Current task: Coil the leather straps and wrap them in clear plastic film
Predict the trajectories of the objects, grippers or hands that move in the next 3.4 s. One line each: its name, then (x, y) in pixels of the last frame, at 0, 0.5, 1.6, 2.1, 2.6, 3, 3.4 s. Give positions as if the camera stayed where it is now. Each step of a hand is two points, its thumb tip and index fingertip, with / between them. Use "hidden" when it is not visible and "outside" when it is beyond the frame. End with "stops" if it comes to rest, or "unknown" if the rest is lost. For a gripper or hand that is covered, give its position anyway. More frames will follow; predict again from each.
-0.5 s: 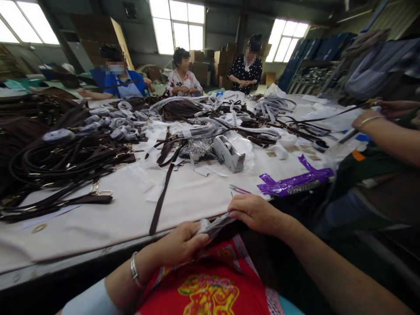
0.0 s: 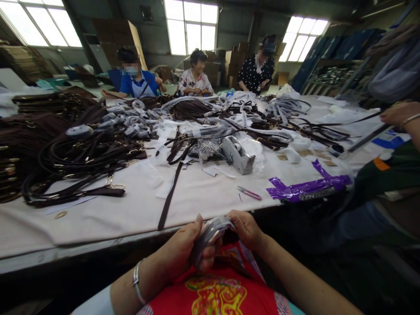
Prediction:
brown leather strap wrapped in film: (210, 233) (211, 228) (204, 201) (209, 209) (210, 214) (216, 214) (216, 218)
left hand: (203, 214)/(220, 242) (199, 209)/(216, 237) (176, 182)/(183, 189) (194, 190)/(200, 204) (200, 191)/(204, 198) (214, 210)/(215, 224) (215, 221)/(220, 207)

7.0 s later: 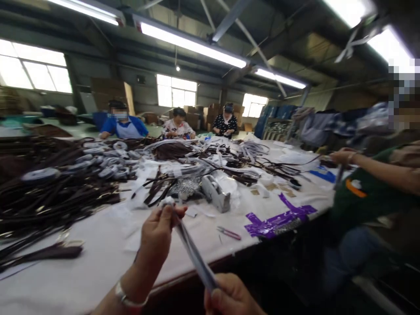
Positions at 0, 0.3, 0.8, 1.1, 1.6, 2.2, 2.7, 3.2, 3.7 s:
brown leather strap wrapped in film: (182, 230) (194, 254) (175, 231) (160, 212) (197, 267) (169, 221) (180, 256) (196, 275) (186, 288)
left hand: (168, 205)/(174, 207) (194, 260)/(191, 267) unknown

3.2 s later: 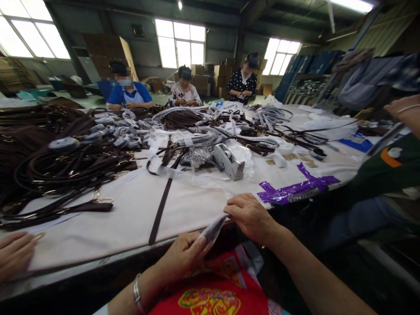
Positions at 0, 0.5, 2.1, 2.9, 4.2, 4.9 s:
brown leather strap wrapped in film: (211, 232) (202, 240) (191, 224) (200, 227) (200, 237) (204, 245)
left hand: (208, 237)/(203, 257) (194, 225)/(203, 257) (177, 211)/(185, 241) (199, 235)/(204, 226) (207, 230)/(206, 240) (202, 242)/(205, 257)
right hand: (231, 215)/(224, 213) (224, 220)/(216, 215) (200, 226)/(198, 230) (211, 226)/(212, 225) (207, 238)/(208, 233) (205, 252)/(212, 245)

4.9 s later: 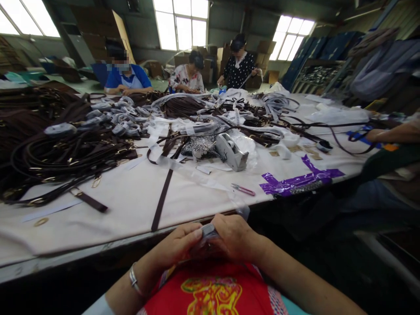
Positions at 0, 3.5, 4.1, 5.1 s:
brown leather strap wrapped in film: (207, 234) hidden (201, 209) (207, 209)
small strip of white film: hidden (200, 167) (212, 218) (217, 216)
right hand: (207, 240)/(214, 234) (216, 171)/(212, 171) (216, 220)/(220, 225) (215, 223)/(213, 224)

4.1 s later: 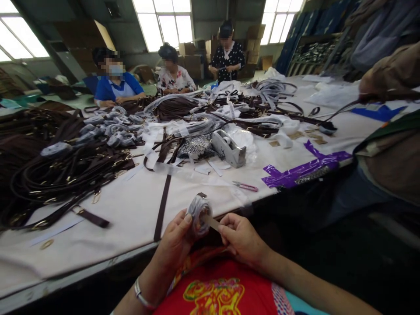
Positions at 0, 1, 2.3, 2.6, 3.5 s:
brown leather strap wrapped in film: (199, 215) (206, 215) (209, 249) (215, 263) (217, 266)
small strip of white film: (212, 223) (217, 221) hidden (221, 264) (222, 266)
left hand: (193, 216)/(197, 212) (204, 235)/(204, 220) (215, 257)/(219, 261) (222, 269)/(228, 269) (222, 271)/(224, 277)
right hand: (216, 226)/(221, 230) (215, 229)/(214, 228) (220, 243)/(217, 252) (220, 254)/(220, 260) (224, 257)/(226, 265)

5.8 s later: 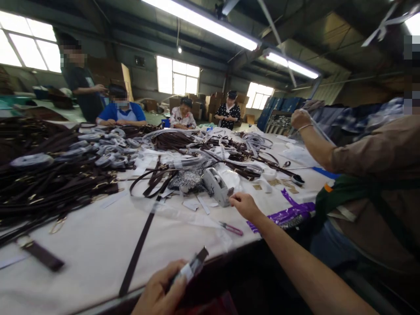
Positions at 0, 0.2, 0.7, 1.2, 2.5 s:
right hand: (230, 200)/(231, 204) (211, 225)/(213, 234) (192, 247)/(199, 260) (193, 252)/(200, 259) (194, 253)/(192, 261)

